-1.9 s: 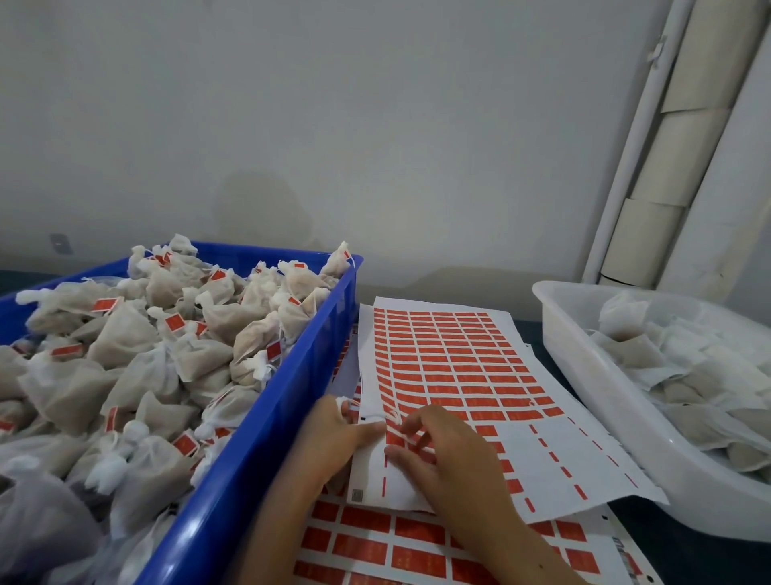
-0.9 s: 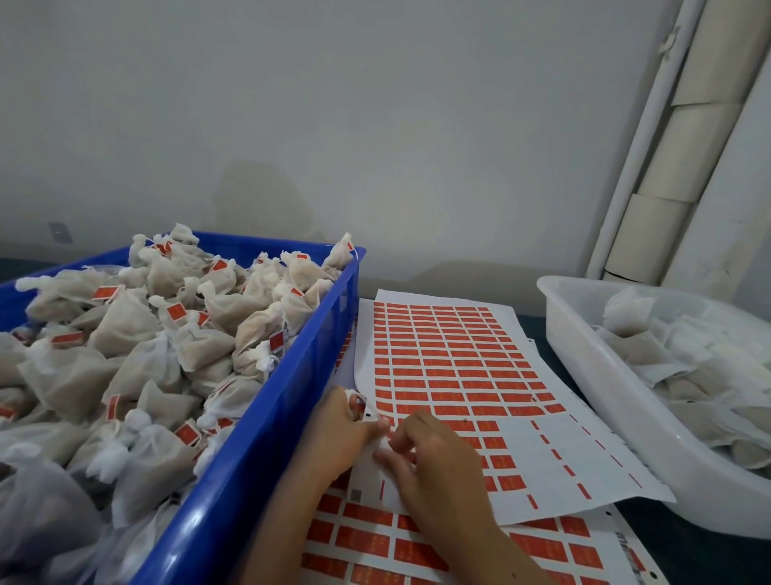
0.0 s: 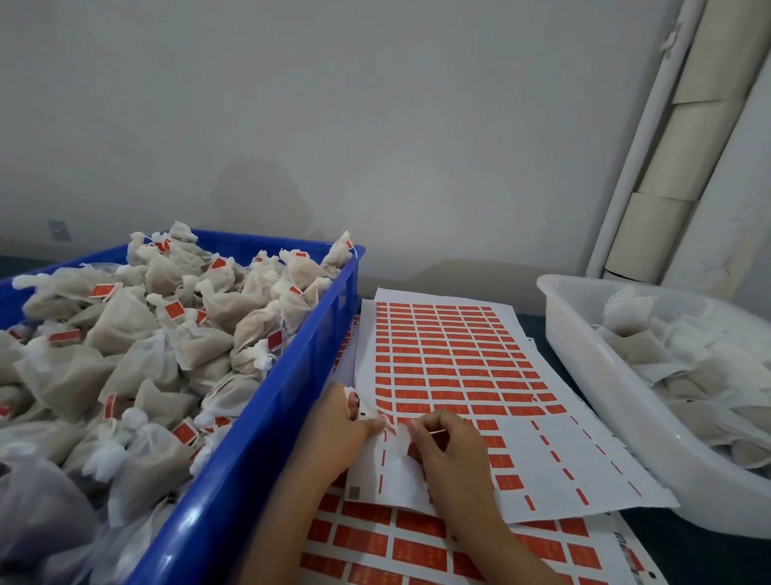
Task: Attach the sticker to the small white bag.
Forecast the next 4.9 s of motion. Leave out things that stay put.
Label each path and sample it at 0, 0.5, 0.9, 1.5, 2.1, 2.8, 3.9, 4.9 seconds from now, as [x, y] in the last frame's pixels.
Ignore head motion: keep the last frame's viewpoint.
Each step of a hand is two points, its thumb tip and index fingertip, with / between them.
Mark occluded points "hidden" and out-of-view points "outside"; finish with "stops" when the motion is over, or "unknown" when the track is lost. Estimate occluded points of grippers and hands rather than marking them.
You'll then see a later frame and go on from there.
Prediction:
small white drawstring bag: [352, 400] [364, 412] [373, 387] [416, 468] [426, 470] [436, 474] stops
red sticker: [406, 437] [424, 426] [427, 396] [467, 370] [521, 377] [476, 392] [479, 398] [471, 397]
left hand: [384, 413]/[360, 406] [367, 411]/[341, 372] [392, 374]/[377, 370] [437, 388]/[443, 409] [459, 381]/[459, 385] [477, 398]/[482, 403] [475, 394]/[481, 396] [484, 402]/[478, 407]
right hand: [410, 414]/[408, 426] [437, 403]/[427, 415] [444, 399]/[432, 398] [479, 393]/[453, 386] [538, 370]/[540, 354] [484, 385]/[494, 367] [480, 387]/[492, 374] [477, 397]/[480, 383]

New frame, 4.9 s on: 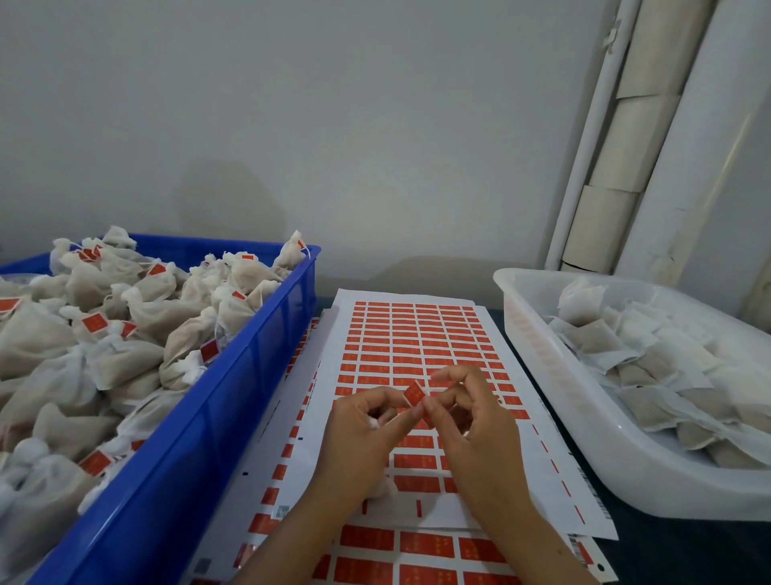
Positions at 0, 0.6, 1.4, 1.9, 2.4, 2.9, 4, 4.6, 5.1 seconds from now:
small white drawstring bag: [381, 486] [379, 484] [382, 484] [380, 490] [363, 484] [362, 483] [363, 488] [370, 488] [372, 484]
left hand: [429, 404]/[425, 408] [427, 402]/[425, 410] [427, 406]/[422, 407] [391, 380]/[404, 385] [410, 391]/[410, 396] [410, 395]/[408, 399] [416, 405]/[416, 409] [419, 403]/[423, 407] [418, 411]/[413, 412]
right hand: [421, 398]/[425, 384] [433, 385]/[432, 392] [411, 399]/[417, 393] [437, 408]/[434, 406] [440, 405]/[431, 403] [440, 408]/[436, 389] [419, 412]/[423, 413] [423, 412]/[428, 418] [418, 410]/[423, 406]

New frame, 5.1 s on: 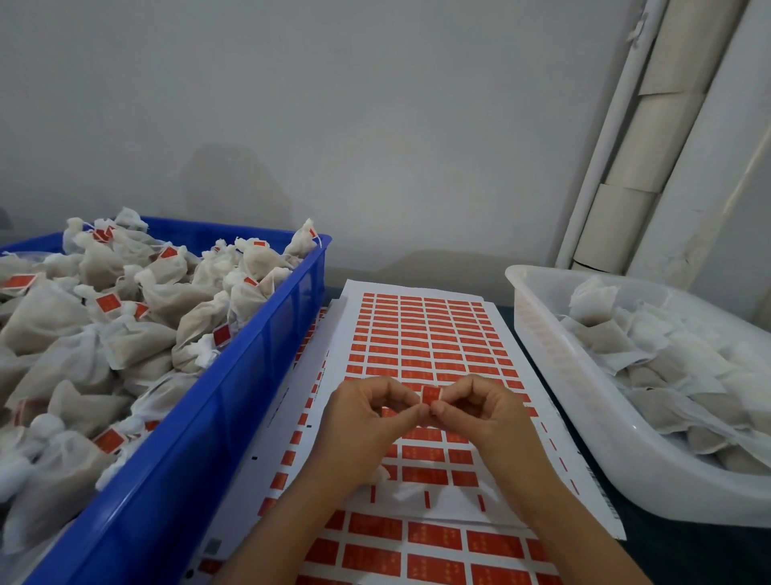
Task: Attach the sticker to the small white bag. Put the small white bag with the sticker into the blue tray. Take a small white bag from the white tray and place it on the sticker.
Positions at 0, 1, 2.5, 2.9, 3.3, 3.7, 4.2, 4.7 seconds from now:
small white drawstring bag: [381, 474] [368, 431] hidden [241, 281] stops
left hand: [429, 404]/[424, 404] [410, 461]/[395, 393] [260, 268]/[220, 228] [401, 336]/[400, 331] [437, 396]/[430, 389] [437, 401]/[434, 397] stops
right hand: [429, 403]/[434, 399] [445, 386]/[439, 401] [431, 402]/[422, 411] [436, 398]/[425, 405] [452, 392]/[440, 393] [525, 304]/[511, 300] [603, 314]/[597, 299] [628, 274]/[628, 284]

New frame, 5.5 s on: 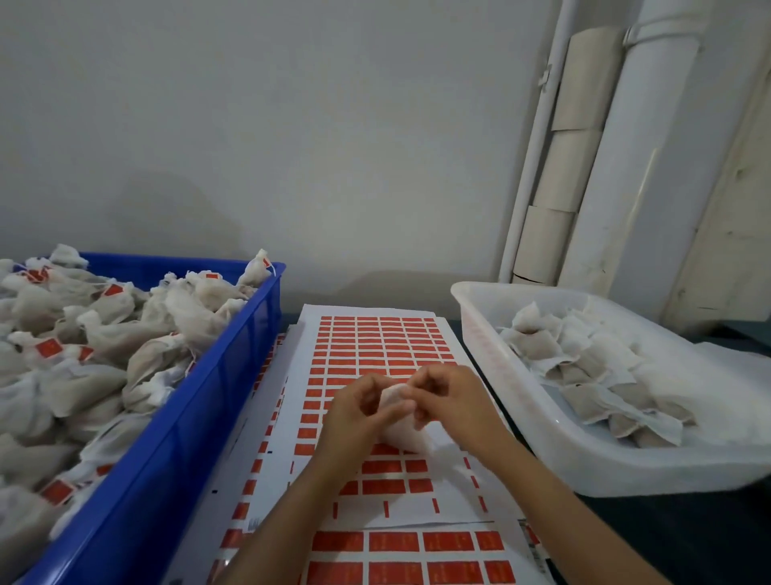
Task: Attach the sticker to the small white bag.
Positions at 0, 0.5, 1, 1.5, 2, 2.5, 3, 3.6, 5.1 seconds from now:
small white drawstring bag: [404, 419] [393, 419] [388, 422] [387, 426] [368, 424] [348, 431] [284, 450] [291, 468] [278, 471]
sheet of red stickers: [383, 392] [383, 392] [383, 392] [383, 392] [383, 392] [383, 392] [391, 400] stops
left hand: [412, 397]/[404, 386] [406, 393]/[388, 381] [408, 391]/[401, 390] [400, 388]/[398, 386] [377, 382]/[369, 382] [358, 381]/[359, 389] [288, 399]/[296, 415] [287, 426]/[275, 419] [287, 410]/[261, 416]
right hand: [403, 389]/[404, 395] [425, 396]/[419, 406] [411, 409]/[407, 411] [411, 407]/[414, 409] [427, 401]/[433, 412] [427, 412]/[425, 419] [310, 515]/[321, 460] [329, 491]/[337, 468] [294, 505]/[325, 432]

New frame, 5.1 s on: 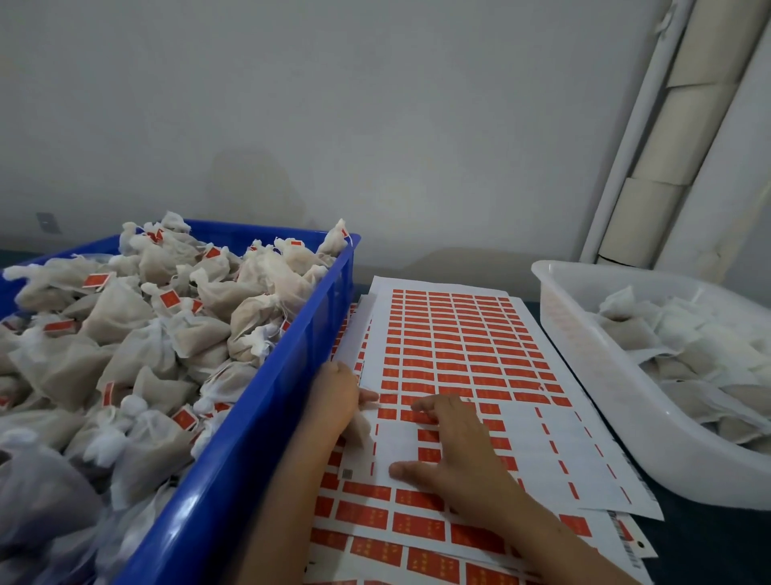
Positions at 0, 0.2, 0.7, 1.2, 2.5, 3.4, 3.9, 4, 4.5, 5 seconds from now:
small white drawstring bag: [358, 428] [361, 428] [362, 451] [367, 463] [382, 464] [377, 466] [394, 457] [398, 455] [418, 444] [426, 449]
red sticker: [429, 455] [429, 455] [429, 455] [429, 455] [439, 432] [440, 432] [480, 416] [483, 408] [476, 391] [533, 354]
left hand: [366, 373]/[340, 377] [359, 369]/[336, 364] [419, 411]/[377, 392] [422, 432]/[392, 404] [429, 409]/[409, 380] [424, 412]/[397, 386] [360, 378]/[345, 343] [351, 359]/[346, 361] [442, 376]/[453, 388] [442, 367]/[453, 384]
right hand: [377, 461]/[405, 397] [395, 478]/[413, 402] [398, 473]/[420, 405] [407, 454]/[431, 420] [434, 422]/[437, 430] [435, 420]/[442, 428] [491, 399]/[497, 405] [490, 396]/[493, 399] [481, 389]/[472, 387] [544, 361]/[541, 360]

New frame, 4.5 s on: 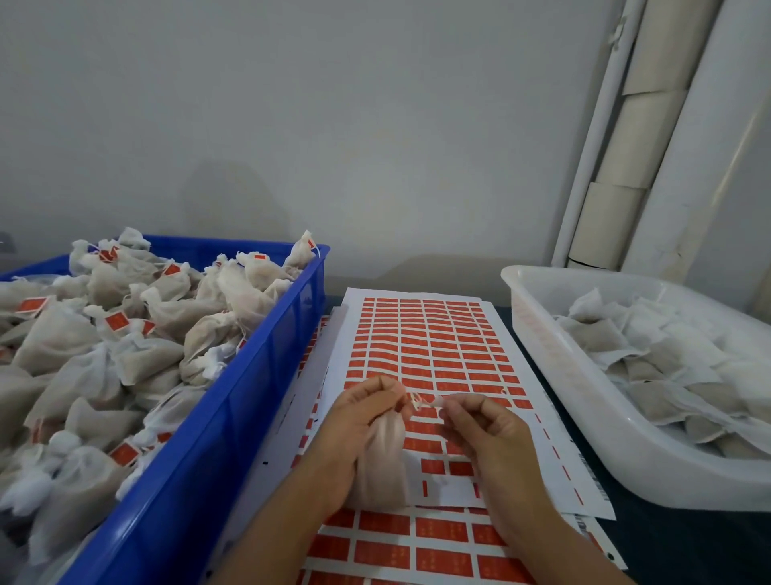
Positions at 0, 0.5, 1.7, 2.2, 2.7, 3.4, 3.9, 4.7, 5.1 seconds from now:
small white drawstring bag: [381, 464] [389, 469] [402, 485] [404, 485] [408, 485] [405, 487] [404, 481] stops
red sticker: [441, 404] [495, 363] [451, 397] [448, 401] [449, 399] [438, 392] [433, 415] [444, 402] [442, 403]
left hand: [405, 391]/[416, 403] [405, 381]/[417, 399] [439, 400]/[446, 398] [444, 405]/[451, 399] [447, 405]/[454, 400] [441, 397]/[444, 405] [416, 385]/[429, 369] [434, 395]/[434, 400] [433, 396]/[433, 402]
right hand: [446, 402]/[438, 400] [507, 370]/[505, 369] [460, 391]/[473, 390] [454, 394]/[465, 394] [457, 396]/[466, 394] [441, 398]/[458, 372] [457, 390]/[453, 391] [465, 389]/[457, 386] [457, 393]/[456, 389]

